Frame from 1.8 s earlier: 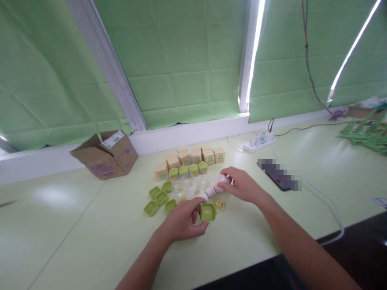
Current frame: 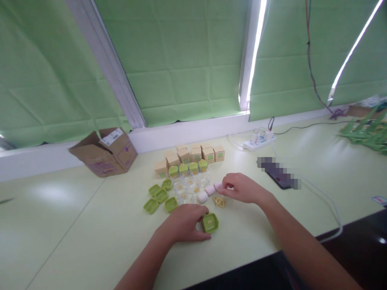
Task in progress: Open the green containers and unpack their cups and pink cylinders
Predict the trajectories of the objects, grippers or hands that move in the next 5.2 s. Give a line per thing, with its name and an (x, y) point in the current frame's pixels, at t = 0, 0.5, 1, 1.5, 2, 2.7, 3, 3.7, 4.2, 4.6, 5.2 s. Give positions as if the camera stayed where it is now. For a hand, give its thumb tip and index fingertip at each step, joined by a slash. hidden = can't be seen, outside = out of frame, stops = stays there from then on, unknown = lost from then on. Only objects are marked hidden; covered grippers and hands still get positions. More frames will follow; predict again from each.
green lid: (210, 223) (209, 223) (209, 218) (206, 214) (204, 214) (203, 213) (203, 213) (203, 213) (203, 215) (205, 214) (207, 214)
left hand: (208, 238)/(205, 222) (207, 243)/(209, 219) (209, 231)/(202, 224) (209, 224)/(203, 216) (207, 223)/(202, 216) (205, 223)/(198, 218) (205, 222)/(196, 217) (205, 222)/(198, 216) (204, 224)/(198, 218) (204, 224)/(199, 218) (208, 224)/(200, 216)
right hand: (221, 192)/(226, 191) (218, 191)/(223, 196) (211, 205)/(214, 207) (210, 218)/(210, 217) (208, 213)/(213, 215) (205, 216)/(210, 217) (206, 214)/(209, 217) (206, 213)/(210, 216) (211, 217)/(213, 217) (214, 215)/(216, 215) (219, 194)/(221, 196)

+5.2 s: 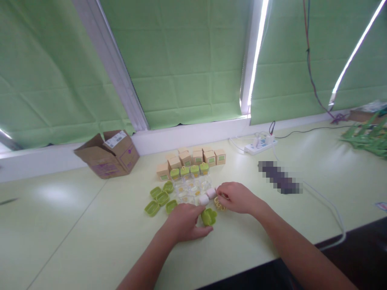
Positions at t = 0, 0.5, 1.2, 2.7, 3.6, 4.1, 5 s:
green lid: (209, 217) (208, 218) (197, 230) hidden hidden (167, 220) (167, 220)
left hand: (209, 228)/(202, 219) (208, 228)/(199, 221) (190, 242)/(190, 231) (198, 232)/(197, 236) (184, 219)/(185, 217) (215, 228)/(208, 234) (214, 237)/(209, 237)
right hand: (220, 198)/(222, 199) (222, 199)/(225, 202) (219, 198)/(223, 200) (218, 198)/(224, 198) (218, 197)/(224, 198) (218, 196)/(224, 198) (210, 173)/(208, 164)

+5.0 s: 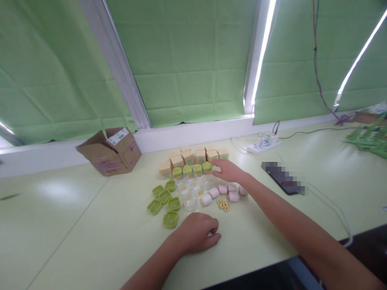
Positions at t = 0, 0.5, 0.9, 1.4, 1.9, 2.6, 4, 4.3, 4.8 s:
green lid: (207, 166) (206, 166) (208, 166) (211, 165) (214, 197) (214, 207) (212, 206) (214, 204) (221, 200)
clear plastic cup: (207, 172) (206, 173) (208, 173) (211, 171) (214, 207) (213, 217) (206, 213) stops
left hand: (217, 237)/(212, 237) (217, 237)/(212, 237) (217, 238)/(212, 237) (218, 237)/(212, 237) (208, 214)/(203, 216) (212, 220)/(213, 200) (213, 217)/(211, 204) (212, 218)/(209, 204) (210, 221)/(209, 205)
right hand: (213, 172)/(211, 163) (210, 173)/(207, 163) (211, 174)/(209, 167) (214, 173)/(213, 165) (222, 209)/(215, 195) (220, 224)/(214, 203) (216, 203)/(213, 204) (218, 199)/(214, 200) (222, 191)/(222, 195)

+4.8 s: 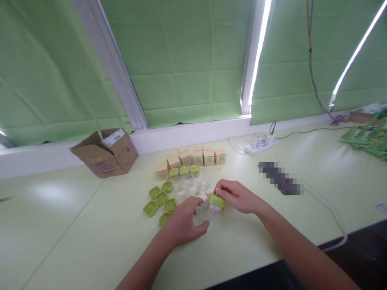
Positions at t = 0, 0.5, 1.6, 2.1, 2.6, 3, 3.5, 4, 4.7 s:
green lid: (216, 201) (228, 222) (231, 216) (231, 217) (230, 215) (230, 216) (223, 216) (215, 221) (212, 211)
clear plastic cup: (204, 213) (205, 219) hidden (202, 218) (193, 212) (190, 208) stops
pink cylinder: (215, 208) (229, 231) (233, 223) (233, 223) (232, 224) (232, 224) (228, 225) (221, 218) (219, 208)
left hand: (206, 223)/(205, 206) (205, 230)/(204, 210) (215, 230)/(209, 226) (233, 265)/(228, 256) (221, 245)/(214, 242) (219, 240)/(212, 237) (220, 236)/(224, 215) (218, 232)/(221, 213) (218, 220)/(216, 201)
right hand: (218, 192)/(218, 196) (227, 213)/(232, 218) (230, 205)/(227, 207) (233, 214)/(230, 206) (236, 225)/(230, 206) (235, 225)/(232, 207) (231, 223)/(228, 211) (225, 218)/(222, 210) (221, 222)/(210, 204)

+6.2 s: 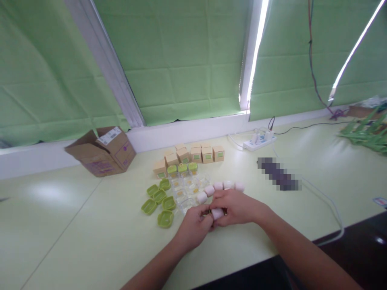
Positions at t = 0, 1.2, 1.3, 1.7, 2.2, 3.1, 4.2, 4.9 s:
green lid: hidden (210, 211) (210, 210) (211, 210) (215, 214) (220, 227) stops
pink cylinder: (217, 213) (217, 206) (217, 206) (217, 205) (219, 202) (234, 200) (233, 202) hidden
left hand: (211, 218)/(222, 214) (218, 217)/(218, 204) (219, 217)/(218, 205) (219, 217)/(218, 203) (216, 221)/(216, 205) (217, 240)/(219, 226) (219, 246)/(221, 219) (221, 237)/(219, 216)
right hand: (218, 224)/(213, 216) (216, 215)/(210, 206) (216, 217)/(210, 206) (216, 219)/(211, 205) (220, 211)/(216, 204) (233, 210)/(232, 199) (232, 217)/(232, 201) (226, 205)/(233, 203)

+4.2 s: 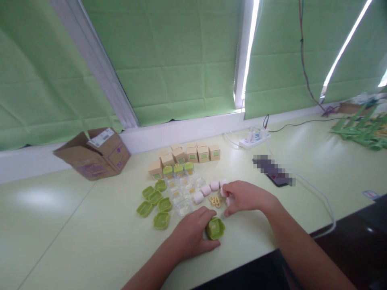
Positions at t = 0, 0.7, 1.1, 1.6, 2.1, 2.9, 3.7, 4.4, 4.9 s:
green lid: (215, 229) (214, 229) (214, 232) (213, 232) (212, 222) (207, 219) stops
left hand: (216, 246)/(217, 219) (217, 237)/(215, 215) (207, 229)/(209, 220) (211, 249)/(213, 222) (212, 235)/(213, 217) (214, 228)/(209, 211) stops
right hand: (228, 216)/(228, 200) (222, 204)/(229, 202) (220, 209)/(229, 211) (220, 211)/(229, 213) (219, 212)/(222, 212) (213, 223)/(211, 220) (210, 222)/(214, 222) (212, 222)/(215, 223) (214, 220)/(219, 222)

